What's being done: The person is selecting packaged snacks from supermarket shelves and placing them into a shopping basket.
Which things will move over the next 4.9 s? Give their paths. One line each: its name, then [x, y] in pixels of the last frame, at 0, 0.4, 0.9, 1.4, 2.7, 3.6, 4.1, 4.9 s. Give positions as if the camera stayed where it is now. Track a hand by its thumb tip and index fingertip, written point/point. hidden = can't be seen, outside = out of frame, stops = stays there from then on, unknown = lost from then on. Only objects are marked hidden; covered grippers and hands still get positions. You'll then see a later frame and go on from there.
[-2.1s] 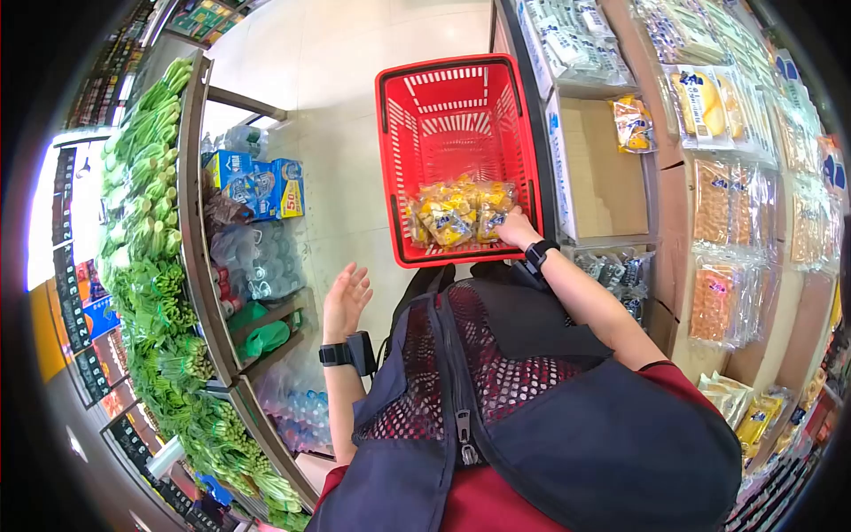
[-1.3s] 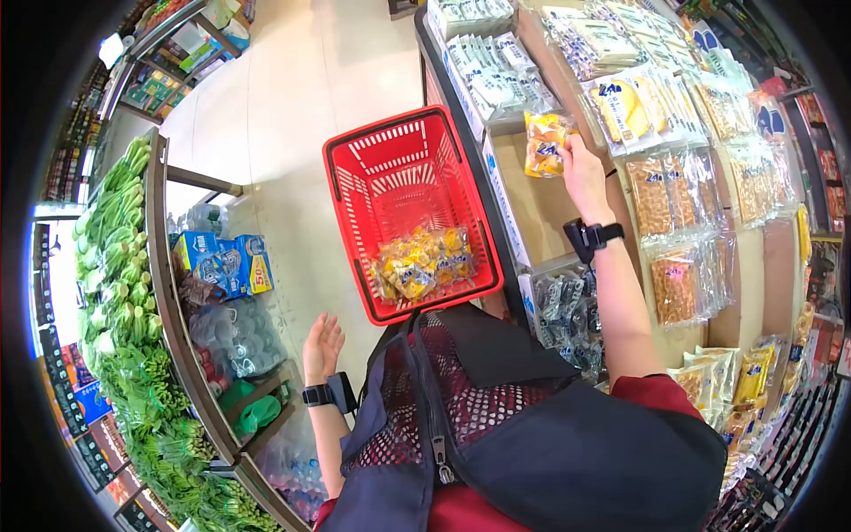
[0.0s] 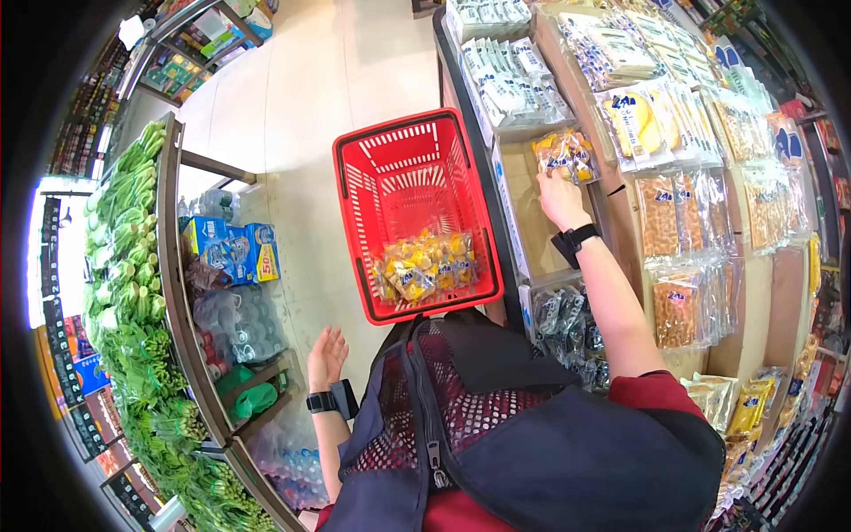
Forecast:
yellow snack packet: [411, 273] [411, 273] [406, 271] [448, 223] [532, 162] [532, 162] [532, 162] hidden
yellow snack packet: hidden hidden hidden hidden [446, 266] [417, 254] [495, 216] [518, 167]
left hand: [322, 334]/[329, 326] [316, 340]/[323, 332] [303, 348]/[309, 339] [310, 337]/[317, 329] unknown
right hand: [542, 188]/[541, 181] [502, 190]/[503, 179] [414, 279]/[422, 274] [471, 233]/[475, 233] [471, 232]/[472, 228] [433, 246]/[438, 246] [523, 205]/[522, 208] [524, 151]/[532, 149]

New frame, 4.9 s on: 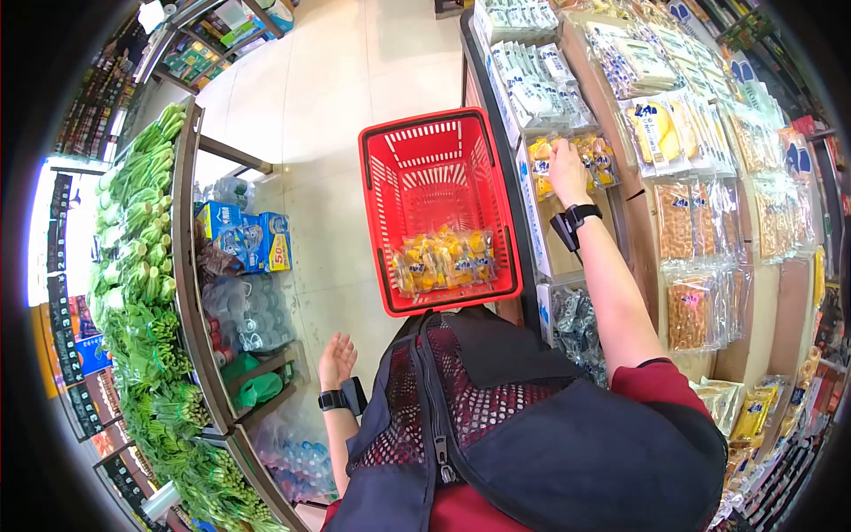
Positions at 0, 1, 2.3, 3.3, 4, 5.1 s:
yellow snack packet: [476, 257] [467, 256] [600, 222] [606, 216] stops
yellow snack packet: hidden hidden hidden [478, 258] [472, 255] [530, 241]
left hand: [332, 340]/[338, 331] [320, 344]/[325, 337] [323, 311]/[328, 306] [326, 345]/[331, 344] [327, 392]/[332, 390] [335, 341]/[337, 340]
right hand: [551, 153]/[557, 150] [459, 257]/[467, 251] [612, 220]/[617, 221] [605, 206]/[616, 201] [471, 256]/[481, 250] [544, 239]/[544, 245]

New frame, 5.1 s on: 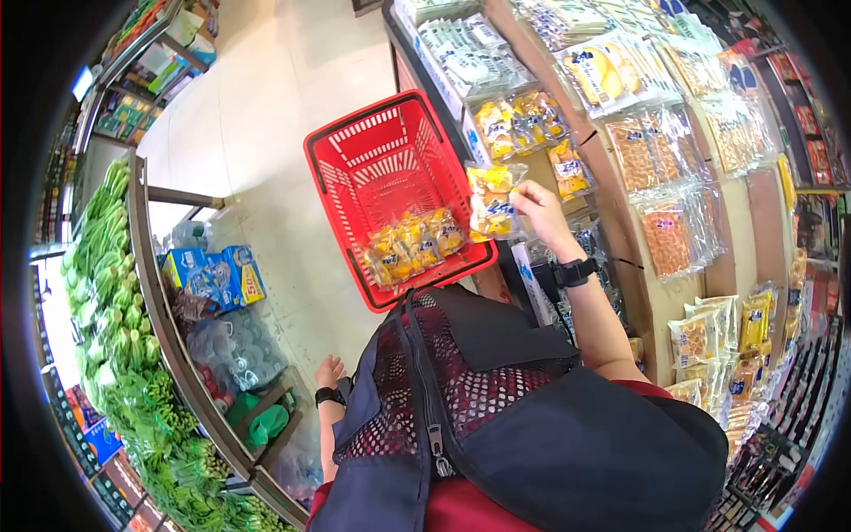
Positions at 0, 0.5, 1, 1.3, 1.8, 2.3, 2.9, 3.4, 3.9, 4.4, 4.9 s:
yellow snack packet: [496, 202] [553, 173] [548, 175] [544, 175] [544, 175] [544, 175] hidden hidden hidden hidden hidden
yellow snack packet: hidden hidden hidden [409, 241] [405, 243] [384, 239] [533, 178] [537, 177] [529, 177] [528, 177] [535, 172]
left hand: [327, 354]/[329, 353] [331, 370]/[334, 369] [332, 377]/[335, 376] [332, 376]/[334, 375] [347, 413]/[349, 411] [346, 403]/[345, 402] [330, 357]/[331, 355] [336, 375]/[337, 374] [337, 375]/[339, 374] [341, 378]/[342, 377] [335, 373]/[336, 371]
right hand: [510, 196]/[511, 202] [561, 161]/[569, 161] [557, 158]/[567, 156] [472, 178]/[478, 180] [393, 255]/[411, 250] [394, 235]/[401, 233] [545, 173]/[546, 175] [543, 169]/[550, 169] [536, 162]/[541, 161] [518, 193]/[522, 171] [532, 189]/[526, 182]

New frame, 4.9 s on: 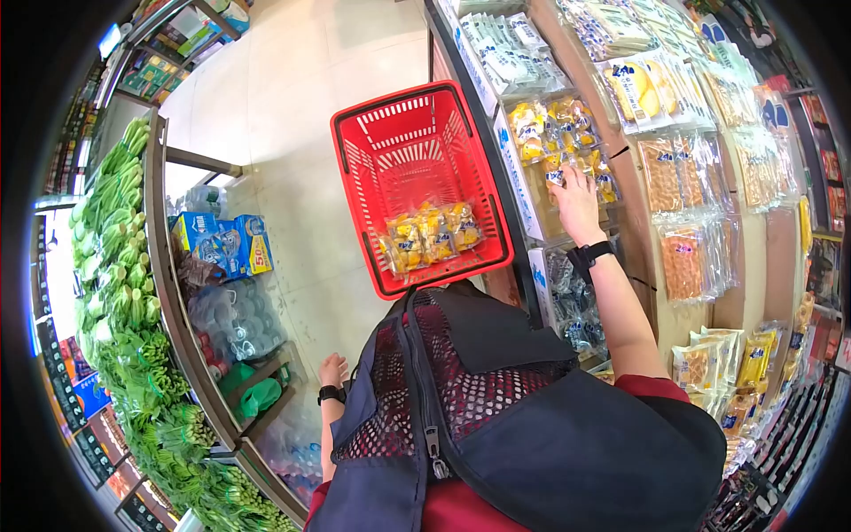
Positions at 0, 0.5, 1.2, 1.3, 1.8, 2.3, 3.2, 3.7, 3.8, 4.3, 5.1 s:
yellow snack packet: hidden [450, 229] [456, 222] [457, 221] [428, 215] [555, 190] [544, 192] stops
yellow snack packet: hidden hidden hidden hidden hidden [406, 243] [406, 243] [406, 243] [406, 243] [402, 239] [566, 182]
left hand: [335, 355]/[336, 353] [339, 366]/[341, 365] [353, 409]/[350, 409] [351, 409]/[352, 407] [346, 381]/[344, 378] [334, 335]/[335, 334] [341, 356]/[342, 355] [339, 370]/[340, 369] [341, 381]/[341, 379] [363, 409]/[367, 410] [341, 320]/[342, 318]
right hand: [558, 196]/[553, 189] [518, 181]/[517, 177] [437, 234]/[439, 235] [438, 240]/[442, 240] [431, 216]/[439, 216] [560, 194]/[567, 199] [546, 186]/[552, 180] [425, 241]/[432, 235] [410, 242]/[420, 241] [394, 250]/[401, 247] [593, 189]/[592, 190]

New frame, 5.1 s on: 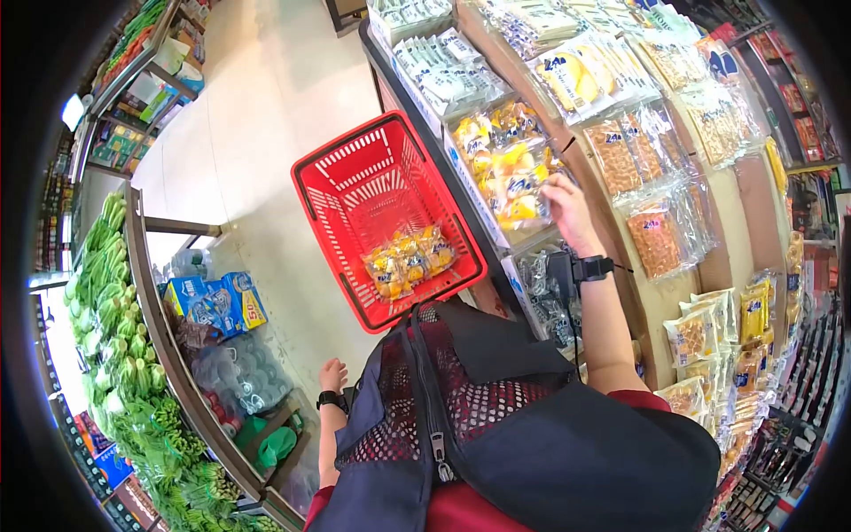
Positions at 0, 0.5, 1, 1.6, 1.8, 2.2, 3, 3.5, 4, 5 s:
yellow snack packet: [516, 188] [503, 107] [510, 112] [527, 115] stops
yellow snack packet: hidden hidden hidden hidden hidden [393, 263] [404, 255] [371, 235] [515, 115] [511, 123]
left hand: [336, 359]/[337, 357] [348, 397]/[348, 397] [348, 392]/[351, 391] [349, 392]/[348, 390] [350, 393]/[351, 391] [351, 395]/[351, 394] [375, 451]/[374, 449] [359, 417]/[357, 415] [340, 380]/[341, 378] [347, 391]/[349, 389]
right hand: [544, 188]/[543, 189] [520, 106]/[523, 101] [518, 129]/[541, 110] [542, 132]/[544, 136] [543, 132]/[547, 135] [484, 175]/[487, 165] [394, 284]/[405, 276] [388, 242]/[391, 240] [531, 123]/[533, 122] [501, 148]/[504, 134]

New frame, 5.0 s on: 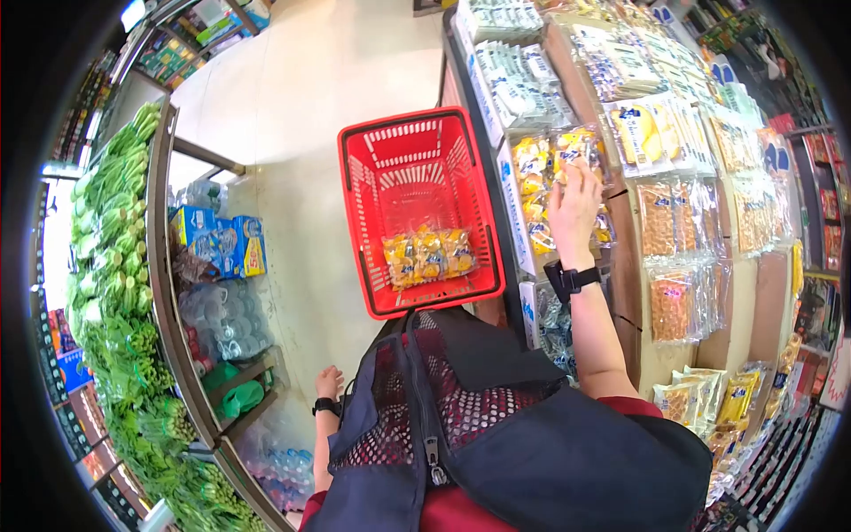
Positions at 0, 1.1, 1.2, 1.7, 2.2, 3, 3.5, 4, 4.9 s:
yellow snack packet: [457, 253] [457, 248] [457, 248] [432, 241] [488, 212] [556, 154] [557, 155] [563, 160] [568, 165]
left hand: [332, 367]/[334, 365] [342, 422]/[342, 420] [335, 417]/[335, 415] [343, 401]/[342, 398] [331, 351]/[332, 350] [335, 376]/[336, 374] [334, 366]/[334, 365] [334, 368]/[336, 367] [343, 424]/[341, 421]
right hand: [562, 182]/[570, 170] [435, 258]/[443, 258] [432, 266]/[440, 265] [435, 248]/[438, 248] [516, 225]/[519, 225] [579, 157]/[584, 156] [577, 173]/[585, 160] [587, 184]/[589, 171] [451, 241]/[461, 232]

